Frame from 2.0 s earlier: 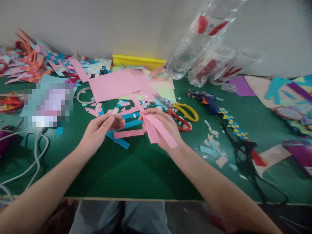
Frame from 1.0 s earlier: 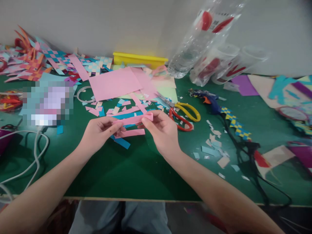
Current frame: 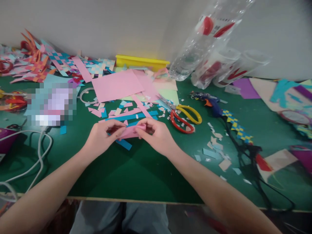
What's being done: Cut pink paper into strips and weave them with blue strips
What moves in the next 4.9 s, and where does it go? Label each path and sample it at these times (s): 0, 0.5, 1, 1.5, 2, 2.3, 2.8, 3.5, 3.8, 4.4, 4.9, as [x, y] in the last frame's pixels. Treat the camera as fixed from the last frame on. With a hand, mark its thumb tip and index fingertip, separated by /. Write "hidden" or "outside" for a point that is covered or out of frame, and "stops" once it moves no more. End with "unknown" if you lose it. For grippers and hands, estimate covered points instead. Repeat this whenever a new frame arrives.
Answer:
pink paper strip: [131, 132] [141, 110] [150, 82] [143, 79] stops
pink paper strip: [125, 114] [125, 114] [125, 114] [126, 114] [124, 98] [128, 77] [129, 90] [112, 114] [115, 117] [108, 127] [121, 125]
pink paper strip: [144, 112] [144, 112] [144, 112] [144, 112] [153, 118] [151, 111] [144, 115] [138, 109] stops
left hand: [126, 128]/[126, 130] [108, 115]/[109, 114] [112, 124]/[111, 121] [115, 128]/[112, 132] [115, 130]/[111, 132] [116, 130]/[112, 132] [116, 130]/[112, 132] [104, 109]/[114, 107] [107, 111]/[115, 112] [117, 120]/[120, 124] [123, 128]/[123, 117]
right hand: [135, 129]/[137, 130] [147, 109]/[148, 106] [152, 89]/[153, 86] [135, 115]/[129, 111] [131, 103]/[133, 103] [133, 87]/[135, 88] [128, 90]/[131, 93] [123, 122]/[127, 123] [130, 126]/[124, 125] [119, 135]/[124, 139] [128, 129]/[135, 136]

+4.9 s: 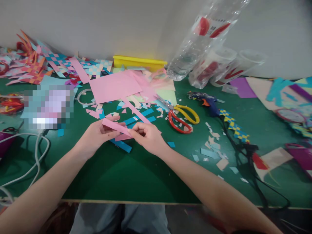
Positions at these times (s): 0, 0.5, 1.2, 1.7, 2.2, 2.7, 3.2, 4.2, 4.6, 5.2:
pink paper strip: [118, 127] [117, 126] [122, 121] [123, 121] [124, 120] [120, 127] [120, 130] hidden hidden hidden
pink paper strip: [139, 115] [139, 115] [139, 115] [139, 115] [139, 115] [141, 116] [141, 117] [124, 140] [129, 124] [126, 121]
left hand: [121, 130]/[121, 119] [117, 122]/[121, 121] [112, 118]/[113, 117] [111, 118]/[111, 116] [112, 119]/[112, 118] [111, 124]/[112, 122] [114, 124]/[115, 126] [120, 125]/[124, 127] [119, 122]/[124, 123] [124, 130]/[126, 135]
right hand: [126, 131]/[133, 138] [127, 131]/[129, 123] [133, 124]/[133, 124] [133, 123]/[134, 123] [136, 121]/[135, 121] [146, 114]/[146, 113] [144, 118]/[143, 119] [127, 145]/[121, 141] [128, 136]/[132, 142] [132, 137]/[136, 133]

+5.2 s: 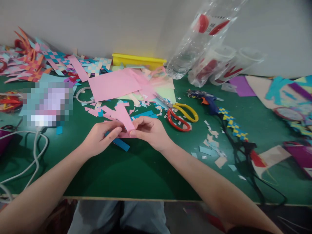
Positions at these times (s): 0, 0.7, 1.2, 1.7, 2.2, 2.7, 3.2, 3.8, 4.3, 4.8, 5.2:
pink paper strip: [124, 118] [122, 121] [119, 128] [119, 123] [122, 119] [122, 118] [123, 117] [124, 117] [123, 122] [124, 122] [125, 129]
left hand: [122, 128]/[125, 133] [121, 127]/[122, 125] [118, 123]/[120, 126] [113, 118]/[115, 120] [112, 116]/[113, 118] [110, 115]/[112, 115] [111, 115]/[112, 115] [112, 116]/[109, 111] [116, 124]/[116, 117] [117, 128]/[121, 122] [117, 129]/[125, 122]
right hand: [130, 134]/[135, 130] [125, 132]/[129, 141] [124, 136]/[129, 145] [126, 132]/[128, 133] [133, 120]/[132, 122] [133, 121]/[131, 121] [135, 119]/[135, 119] [140, 116]/[143, 117] [144, 116]/[142, 113] [144, 117]/[141, 116] [144, 117]/[141, 116]

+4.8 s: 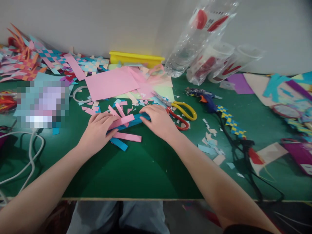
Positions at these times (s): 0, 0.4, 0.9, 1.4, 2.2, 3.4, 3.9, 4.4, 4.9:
pink paper strip: [119, 110] [123, 112] [123, 112] [114, 113] stops
pink paper strip: [121, 122] [123, 129] stops
blue paper strip: [136, 116] [134, 116] [132, 115] [132, 119] [128, 123] [144, 101] [149, 101] [158, 106] [148, 110]
left hand: [115, 128]/[119, 121] [114, 129]/[122, 122] [117, 128]/[122, 122] [117, 127]/[120, 128] [112, 124]/[121, 114] [112, 123]/[119, 118] stops
right hand: [142, 116]/[139, 115] [142, 116]/[139, 115] [141, 115]/[138, 118] [144, 111]/[141, 115] [146, 109]/[144, 111] [141, 112]/[144, 107] [152, 105]/[152, 113] [160, 101]/[157, 107] [148, 107]/[151, 99]

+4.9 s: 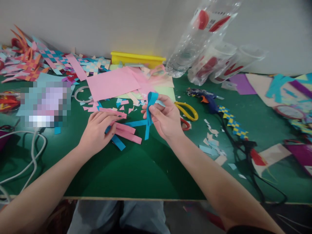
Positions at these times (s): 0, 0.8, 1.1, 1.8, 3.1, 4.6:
blue paper strip: [150, 110] [134, 128] [131, 126] [130, 123] stops
left hand: [114, 124]/[121, 120] [126, 135]/[124, 130] [120, 126]/[121, 128] [118, 127]/[120, 122] [118, 124]/[119, 123] [119, 127]/[120, 116]
right hand: [150, 107]/[152, 99] [128, 132]/[131, 129] [128, 130]/[128, 127] [128, 127]/[131, 125] [130, 124]/[132, 123] [132, 121]/[133, 120]

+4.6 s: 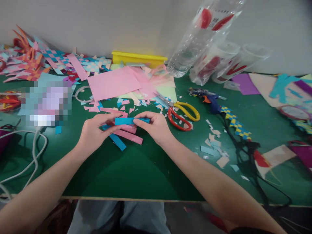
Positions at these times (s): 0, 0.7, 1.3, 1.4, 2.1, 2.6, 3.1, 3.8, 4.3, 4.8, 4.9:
blue paper strip: [131, 121] [131, 122] [131, 122] [131, 122] [132, 128] [133, 129] [133, 122] [130, 120] stops
left hand: [120, 127]/[121, 116] [122, 127]/[121, 118] [121, 127]/[122, 119] [121, 128]/[122, 119] [123, 138]/[132, 132] [125, 139]/[130, 136] [122, 129]/[124, 121] [114, 122]/[116, 120] [115, 123]/[117, 120] [120, 126]/[121, 120] [120, 126]/[121, 120]
right hand: [133, 121]/[134, 120] [133, 121]/[134, 120] [132, 123]/[133, 121] [132, 123]/[133, 121] [131, 129]/[132, 127] [131, 130]/[131, 128] [133, 122]/[134, 117] [134, 123]/[135, 118] [132, 122]/[131, 123] stops

